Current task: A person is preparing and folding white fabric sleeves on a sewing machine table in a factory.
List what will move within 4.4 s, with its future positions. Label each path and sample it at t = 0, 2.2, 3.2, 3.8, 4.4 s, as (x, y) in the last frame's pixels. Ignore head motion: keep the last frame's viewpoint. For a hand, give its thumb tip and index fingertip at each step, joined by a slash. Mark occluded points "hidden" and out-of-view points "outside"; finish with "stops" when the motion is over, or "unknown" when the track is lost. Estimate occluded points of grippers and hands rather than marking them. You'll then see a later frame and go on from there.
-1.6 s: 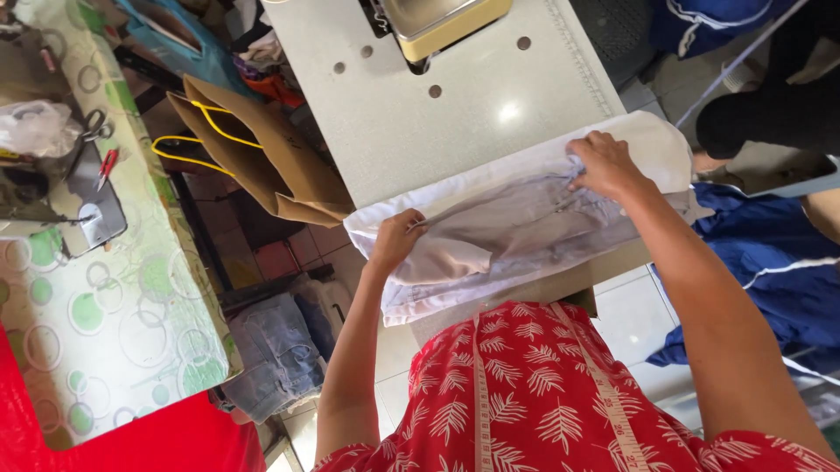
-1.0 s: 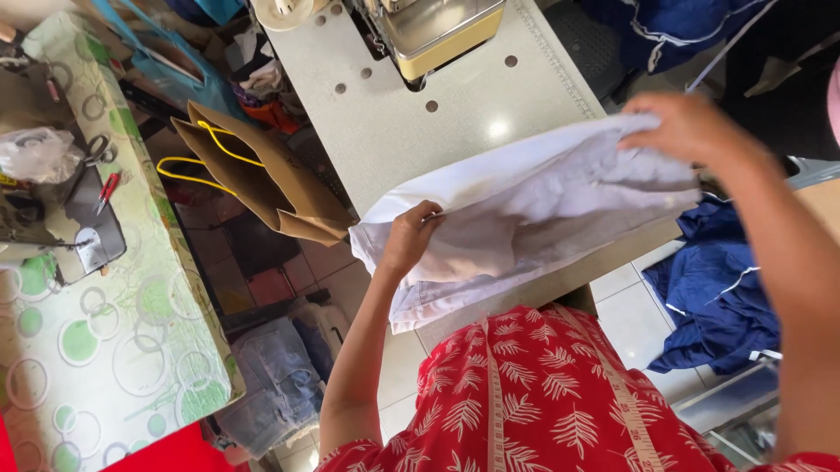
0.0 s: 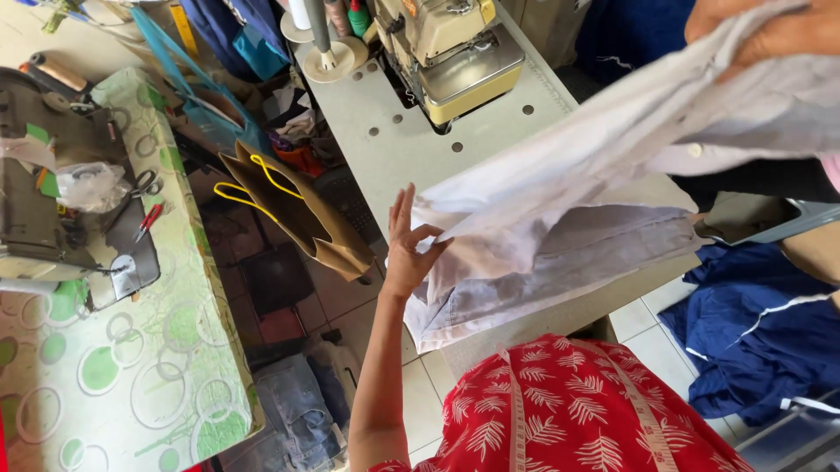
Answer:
white long-sleeved shirt: (525, 223) (533, 251) (528, 270) stops
left hand: (450, 236)/(441, 232) (441, 215)/(440, 218) (439, 225)/(437, 227) stops

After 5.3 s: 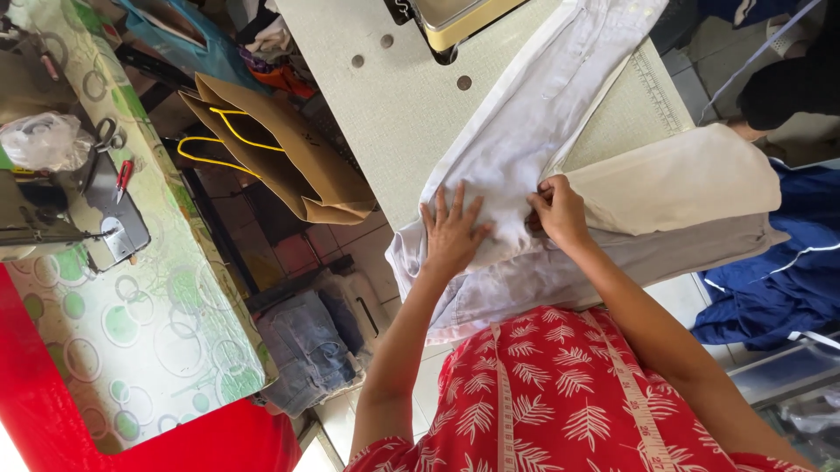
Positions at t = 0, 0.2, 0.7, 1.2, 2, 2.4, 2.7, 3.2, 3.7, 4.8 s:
white long-sleeved shirt: (532, 239) (533, 238) (536, 234) (539, 235) (539, 232) (538, 232) (537, 233) (544, 232) (545, 217) (549, 190)
left hand: (488, 223)/(479, 195) (442, 198)/(440, 188) (431, 192)/(426, 193) (428, 191)/(423, 192) (429, 190)/(425, 191) (430, 190)/(426, 191) (431, 190)/(426, 191) (444, 179)/(429, 171) (440, 156)/(441, 151) (431, 194)/(404, 186)
right hand: (530, 194)/(544, 188) (534, 192)/(535, 189) (533, 192)/(540, 191) (535, 192)/(541, 194) (537, 191)/(541, 193) (536, 193)/(541, 194) (540, 198)/(543, 194) (658, 233)/(665, 213) (674, 216)/(665, 209) (605, 122)/(587, 97)

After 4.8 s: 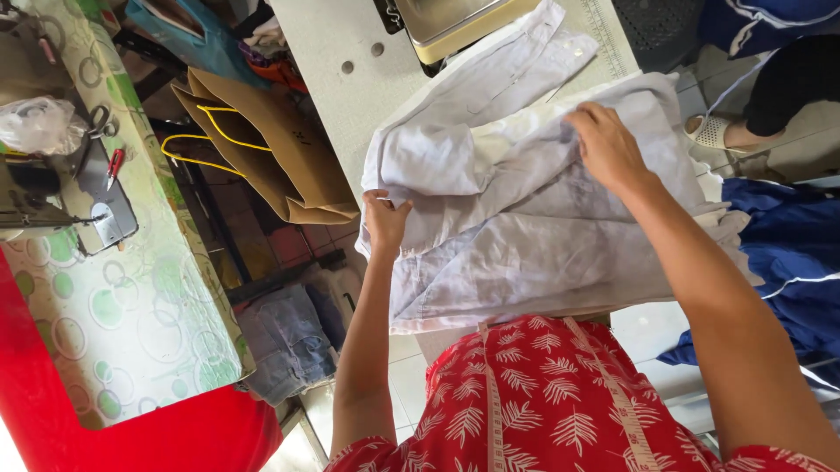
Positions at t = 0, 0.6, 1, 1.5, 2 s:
white long-sleeved shirt: (525, 210) (521, 197) (517, 196) (522, 200) (523, 256)
left hand: (410, 205)/(384, 194) (376, 118)/(362, 131) (406, 170)/(365, 162) (410, 166)/(395, 160) (390, 284)/(406, 266)
right hand: (585, 146)/(569, 121) (611, 91)/(600, 85) (616, 111)/(608, 90) (660, 116)/(644, 118) (693, 275)/(680, 244)

